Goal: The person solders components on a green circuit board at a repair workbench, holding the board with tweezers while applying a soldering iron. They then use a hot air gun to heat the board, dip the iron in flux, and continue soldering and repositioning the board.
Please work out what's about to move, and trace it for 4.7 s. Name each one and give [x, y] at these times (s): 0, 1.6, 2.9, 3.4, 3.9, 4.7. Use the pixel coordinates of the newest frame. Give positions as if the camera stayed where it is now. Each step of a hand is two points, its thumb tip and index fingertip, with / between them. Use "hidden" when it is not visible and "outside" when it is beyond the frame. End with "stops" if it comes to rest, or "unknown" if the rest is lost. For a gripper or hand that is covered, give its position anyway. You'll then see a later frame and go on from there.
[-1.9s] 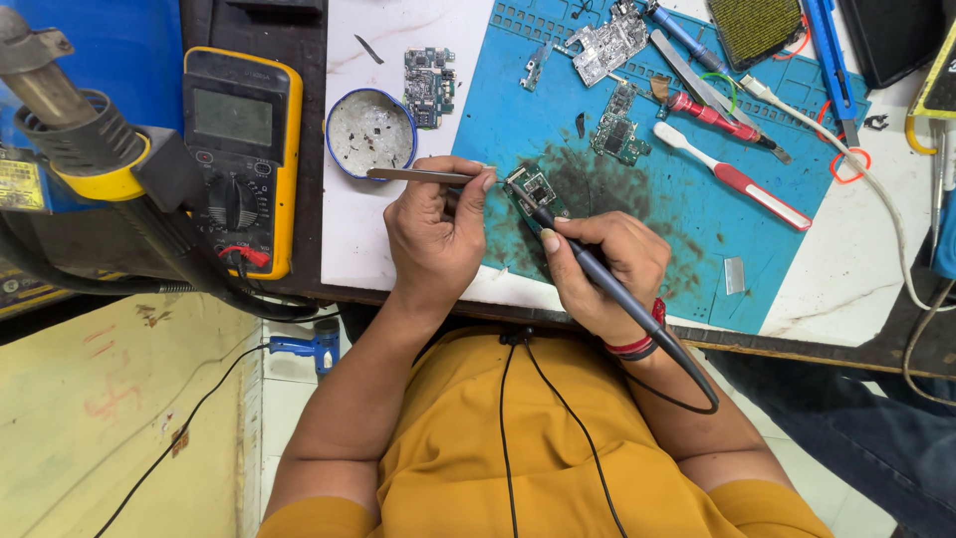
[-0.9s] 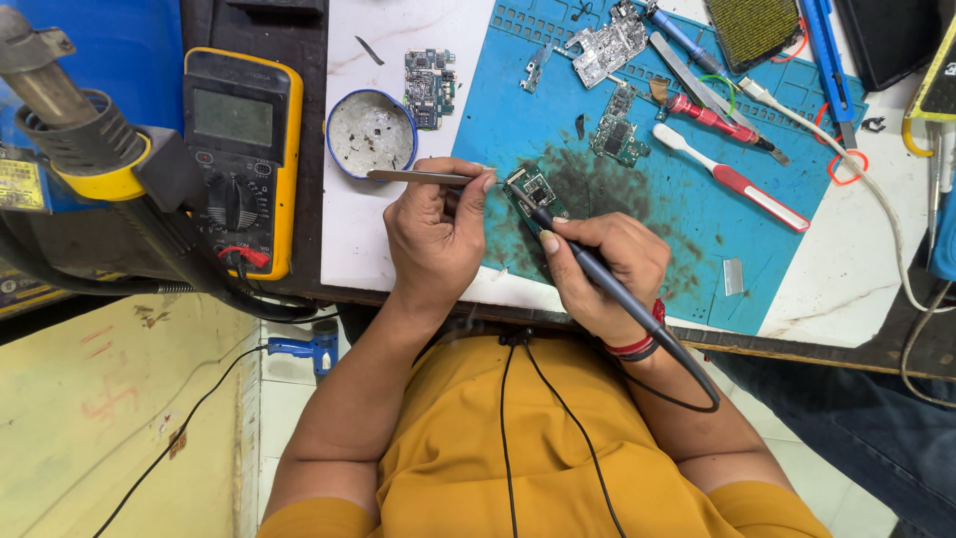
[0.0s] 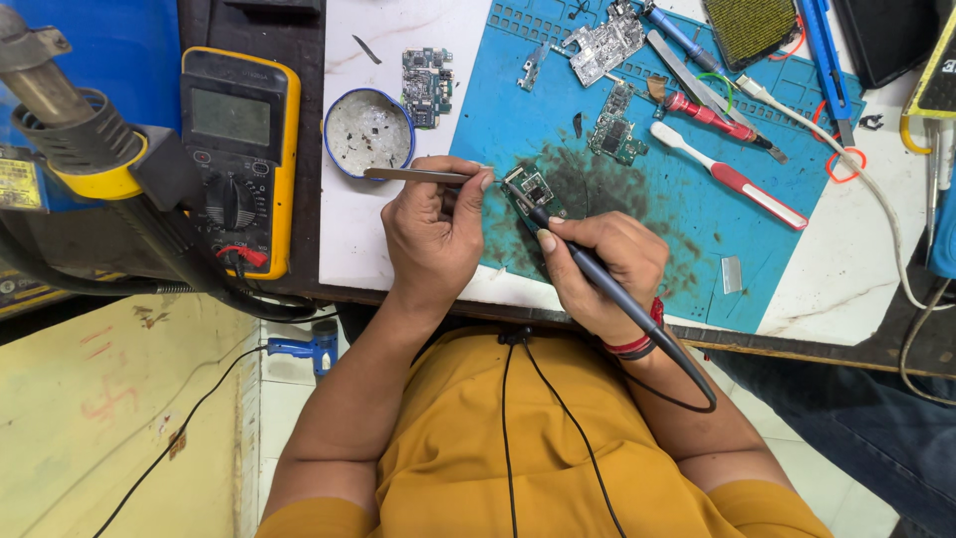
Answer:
metal tweezers: [430, 176] hidden [494, 114] [534, 136] stops
dark blue soldering iron: [592, 267] [588, 265] [619, 258] [621, 258] [572, 250] [605, 262]
green circuit board: [539, 205] [539, 204] [544, 216] [547, 216] [546, 217] [575, 219]
right hand: [545, 232]/[558, 226] [544, 230]/[557, 224] [579, 220]/[595, 205] [581, 219]/[597, 202] [533, 234]/[569, 191] [562, 231]/[605, 199]

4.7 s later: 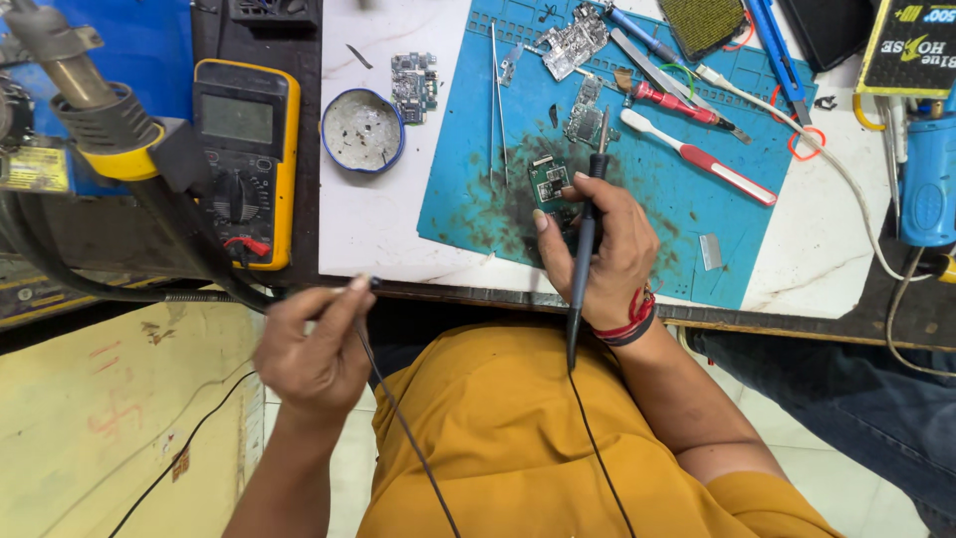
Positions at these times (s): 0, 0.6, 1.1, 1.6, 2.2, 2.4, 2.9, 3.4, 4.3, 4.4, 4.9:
metal tweezers: [497, 105] [497, 105] [497, 105] [497, 105] [497, 105] [497, 105] [497, 105] [482, 91] [436, 145] [443, 145] [444, 138]
dark blue soldering iron: [586, 239] [593, 236] [593, 236] [578, 229] [562, 227] [564, 226] [569, 229] [558, 229] [602, 250] [604, 254] [592, 257]
green circuit board: [556, 200] [556, 199] [556, 197] [554, 197] [547, 194] [548, 193] [552, 194] [541, 201] [531, 213] stops
left hand: [363, 291]/[359, 275] [282, 469]/[269, 493] unknown
right hand: [545, 214]/[581, 178] [548, 212]/[587, 175] [548, 213]/[585, 177] [538, 216]/[571, 173] [527, 221]/[550, 173] [526, 222]/[551, 174] [529, 221]/[558, 175] [523, 223]/[548, 172] [559, 211]/[575, 193] [562, 211]/[572, 203] [552, 216]/[561, 213]

